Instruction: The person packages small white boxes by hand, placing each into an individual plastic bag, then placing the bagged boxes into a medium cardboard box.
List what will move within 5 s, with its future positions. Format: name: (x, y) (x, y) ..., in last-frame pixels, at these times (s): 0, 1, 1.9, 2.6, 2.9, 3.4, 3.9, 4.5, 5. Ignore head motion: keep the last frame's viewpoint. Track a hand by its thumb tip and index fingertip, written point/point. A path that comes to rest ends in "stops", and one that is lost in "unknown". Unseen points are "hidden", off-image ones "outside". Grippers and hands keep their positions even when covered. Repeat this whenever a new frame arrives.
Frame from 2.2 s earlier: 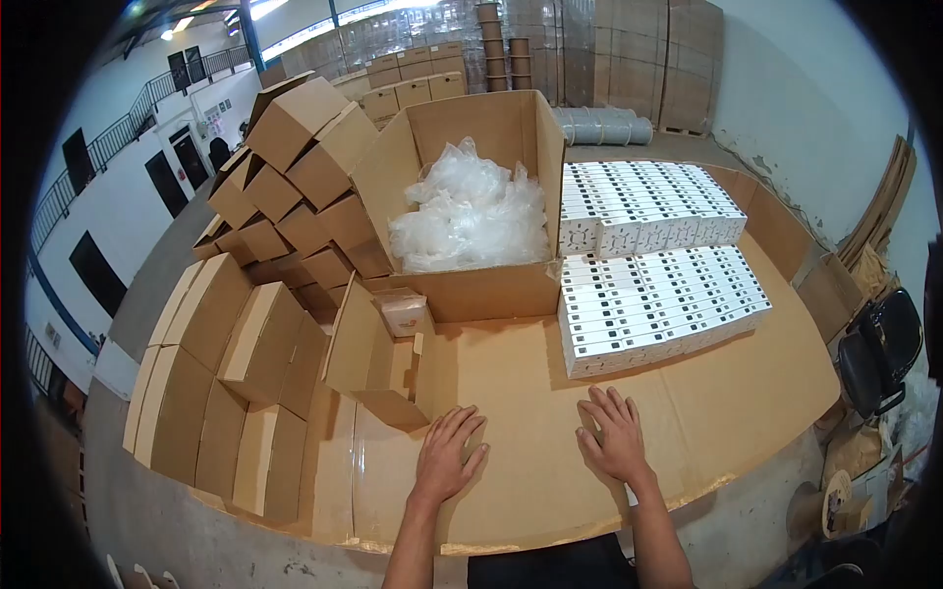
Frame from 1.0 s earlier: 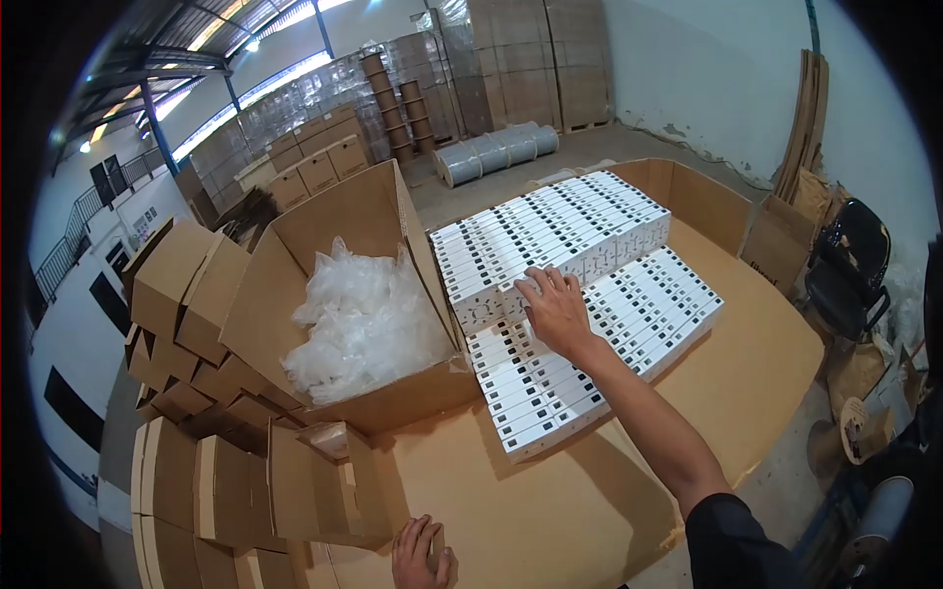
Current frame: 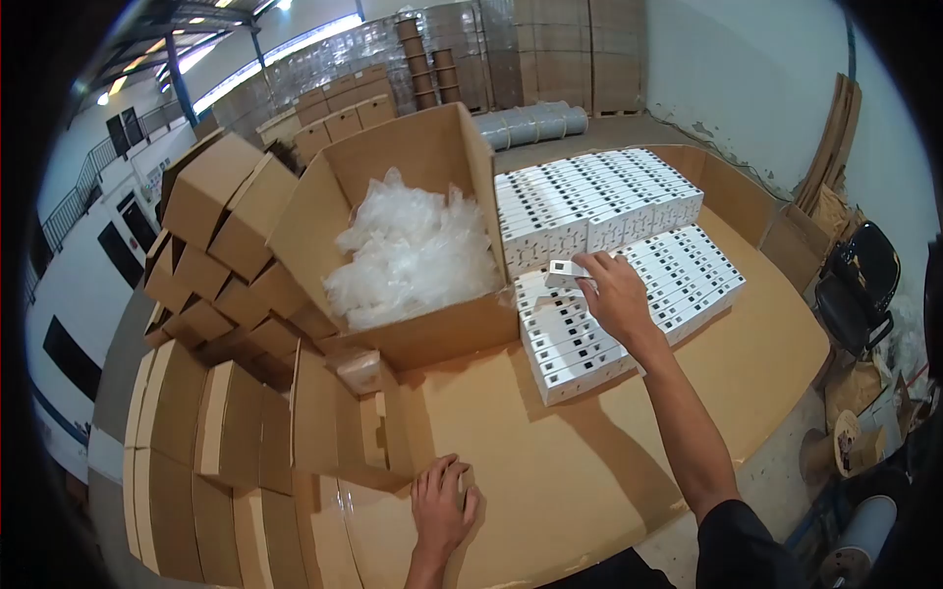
small white box: (572, 274) (470, 401) stops
clear plastic bag: hidden hidden hidden hidden (357, 197) (354, 198) (480, 455) (490, 464) (481, 466)
left hand: (476, 489)/(469, 469) (459, 419)/(445, 395) (445, 427)/(421, 394) (362, 211)/(354, 203) (355, 188)/(347, 180) (342, 196)/(337, 201) (470, 451)/(464, 445) (474, 461)/(465, 456) (462, 440)/(463, 443)
right hand: (586, 284)/(581, 261) (498, 410)/(500, 384) (512, 423)/(515, 383) (517, 425)/(517, 392) (519, 426)/(519, 392) (517, 427)/(518, 394) (515, 423)/(503, 428) (507, 439)/(517, 429) (505, 455)/(501, 438)

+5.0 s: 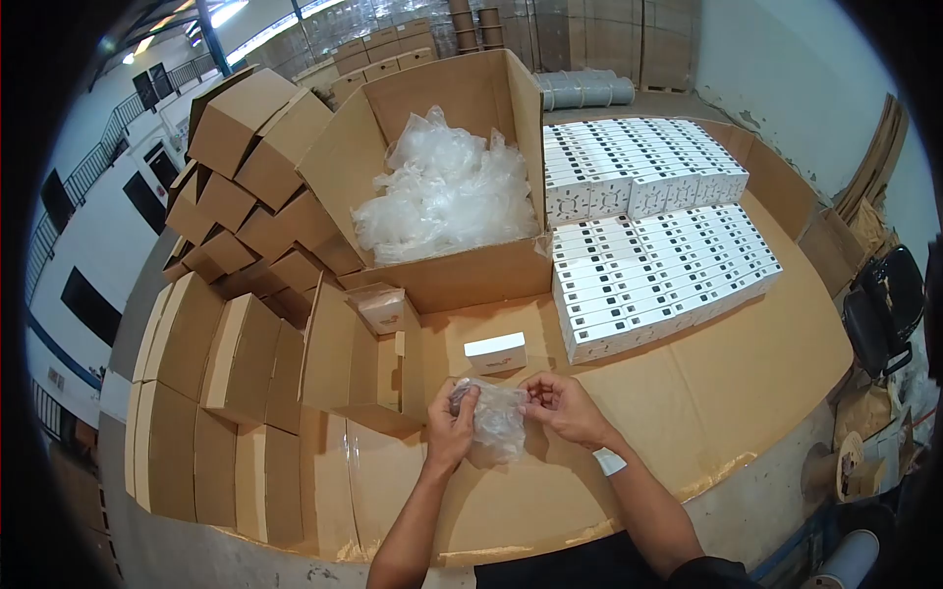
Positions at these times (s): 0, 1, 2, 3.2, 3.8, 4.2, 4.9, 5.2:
left hand: (481, 389)/(481, 392) (467, 390)/(467, 394) (476, 414)/(486, 404) (497, 411)/(493, 394) (466, 395)/(466, 394) (473, 397)/(471, 400) (504, 410)/(490, 399) (508, 414)/(492, 401)
right hand: (524, 409)/(521, 391) (513, 437)/(514, 425) (530, 378)/(523, 384) (529, 389)/(527, 387) (525, 387)/(528, 382) (533, 384)/(535, 387) (537, 377)/(535, 372) (519, 401)/(515, 385)

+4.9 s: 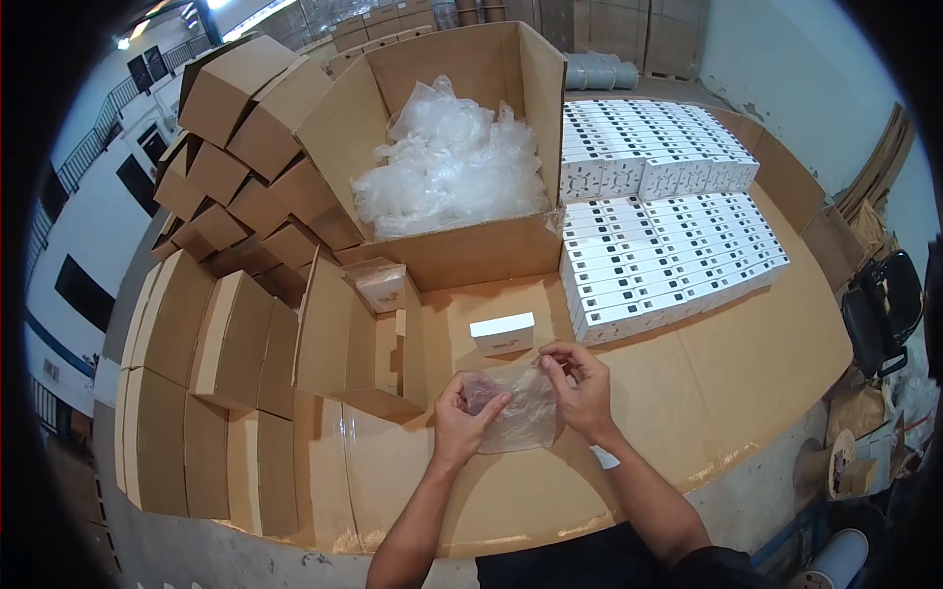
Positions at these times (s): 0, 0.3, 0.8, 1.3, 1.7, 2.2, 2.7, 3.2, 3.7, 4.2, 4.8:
small white box: (502, 333) (502, 333) (502, 333) (502, 333) (502, 333) (500, 334) (511, 307) (505, 342) (505, 357) (488, 354) (496, 378)
clear plastic bag: (513, 408) (513, 416) (507, 417) (506, 412) (503, 405) (500, 395) (501, 399) (503, 404) (506, 410) (494, 401) (499, 391)
left hand: (510, 395)/(496, 383) (515, 399)/(498, 384) (507, 395)/(494, 378) (513, 406)/(497, 378) (517, 408)/(500, 383) (510, 399)/(494, 375) (509, 399)/(498, 378) (508, 400)/(500, 383) (507, 394)/(500, 378) (473, 369)/(479, 362) (476, 371)/(480, 360)
right hand: (546, 361)/(544, 355) (528, 386)/(525, 369) (525, 398)/(525, 391) (514, 398)/(511, 388) (520, 362)/(506, 350) (534, 335)/(523, 315) (546, 329)/(558, 310) (547, 333)/(550, 323) (536, 340)/(538, 330) (516, 381)/(514, 318) (522, 370)/(517, 349)

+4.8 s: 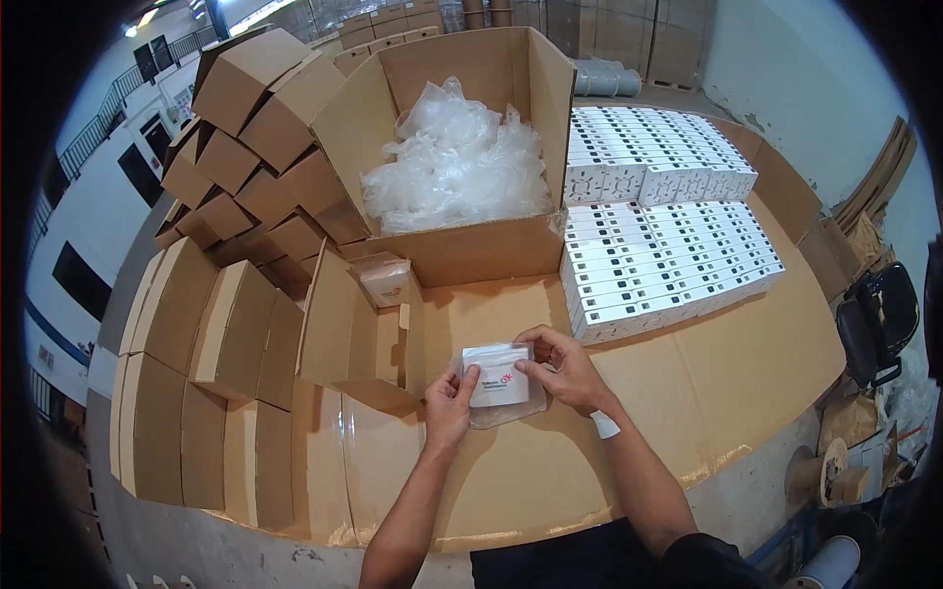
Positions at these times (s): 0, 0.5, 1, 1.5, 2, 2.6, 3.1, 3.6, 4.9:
small white box: (497, 374) (500, 380) (495, 361) (499, 367) (502, 366) (498, 369) (502, 367) (498, 368) (374, 269)
clear plastic bag: (500, 386) (500, 377) (495, 358) (499, 365) (502, 363) (498, 367) (502, 367) (498, 368) (372, 270)
left hand: (477, 366)/(481, 356) (462, 357)/(480, 343) (481, 352)/(477, 333) (484, 360)/(482, 356) (480, 352)/(464, 348) (482, 355)/(467, 350) (484, 365)/(473, 349) (489, 367)/(483, 350) (494, 448)/(482, 413)
right hand: (522, 366)/(519, 345) (522, 355)/(520, 349) (525, 347)/(525, 313) (523, 352)/(523, 354) (529, 344)/(532, 327) (521, 370)/(514, 346) (521, 369)/(518, 349) (522, 367)/(517, 343) (417, 265)/(407, 248)

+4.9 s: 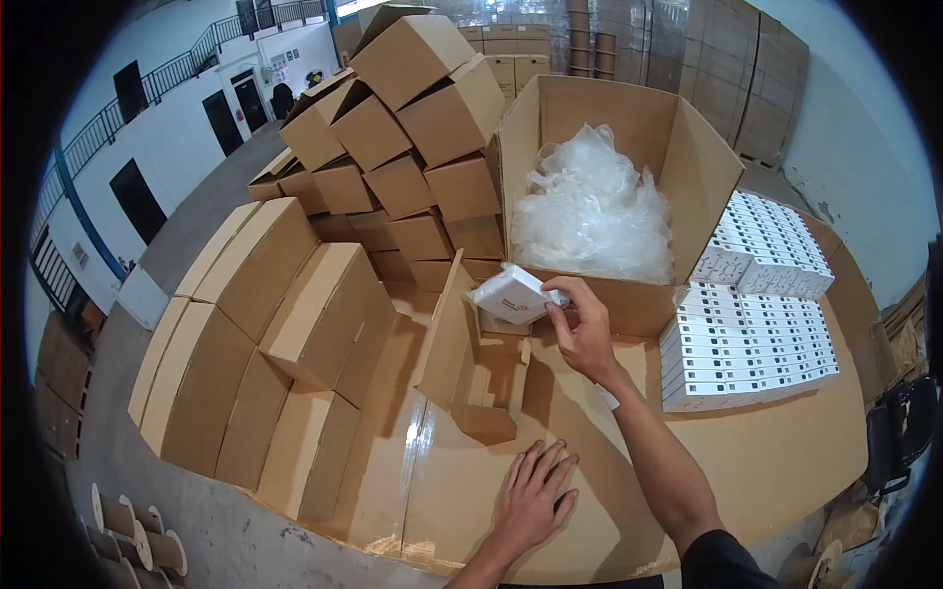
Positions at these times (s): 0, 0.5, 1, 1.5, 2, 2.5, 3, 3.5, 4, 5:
small white box: (514, 296) (500, 310) (500, 319) (503, 311) stops
clear plastic bag: (510, 296) (498, 309) (499, 316) (502, 307) stops
small white box: (756, 277) (756, 277) (756, 277) (756, 277) (756, 277) (758, 276) (767, 290) (736, 316) (644, 362) (609, 375)
left hand: (578, 491)/(576, 457) (576, 489)/(574, 457) (575, 489)/(575, 457) (585, 492)/(584, 457) (608, 432)/(607, 397) (611, 407)/(608, 375) (613, 407)/(610, 374) (610, 405)/(607, 373) (588, 379)/(585, 368) (593, 386)/(589, 363)
right hand: (557, 303)/(554, 285) (530, 312)/(519, 298) (524, 316)/(521, 310) (561, 337)/(548, 303) (755, 315)/(755, 295) (778, 281)/(778, 263) (784, 297)/(785, 281) (755, 323)/(760, 306) (665, 372)/(667, 351) (633, 391)/(645, 359)

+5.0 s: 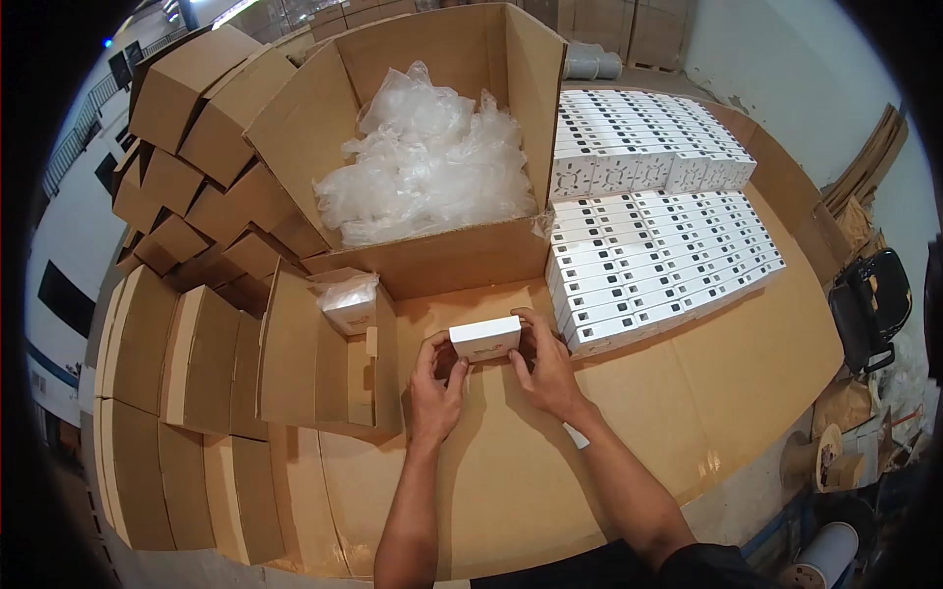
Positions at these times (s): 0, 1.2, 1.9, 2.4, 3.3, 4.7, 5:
clear plastic bag: hidden hidden (421, 156) (398, 123) (500, 416) (502, 398) (509, 381)
left hand: (467, 358)/(456, 334) (437, 317)/(428, 295) (447, 145)/(436, 146) (387, 94)/(386, 93) (486, 389)/(481, 385) (484, 400)/(460, 381) (510, 409)/(504, 393)
right hand: (518, 352)/(521, 312) (530, 402)/(538, 356) (530, 403)/(532, 369) (530, 402)/(532, 369) (529, 400)/(531, 396) (542, 397)/(545, 385) (552, 388)/(557, 384)

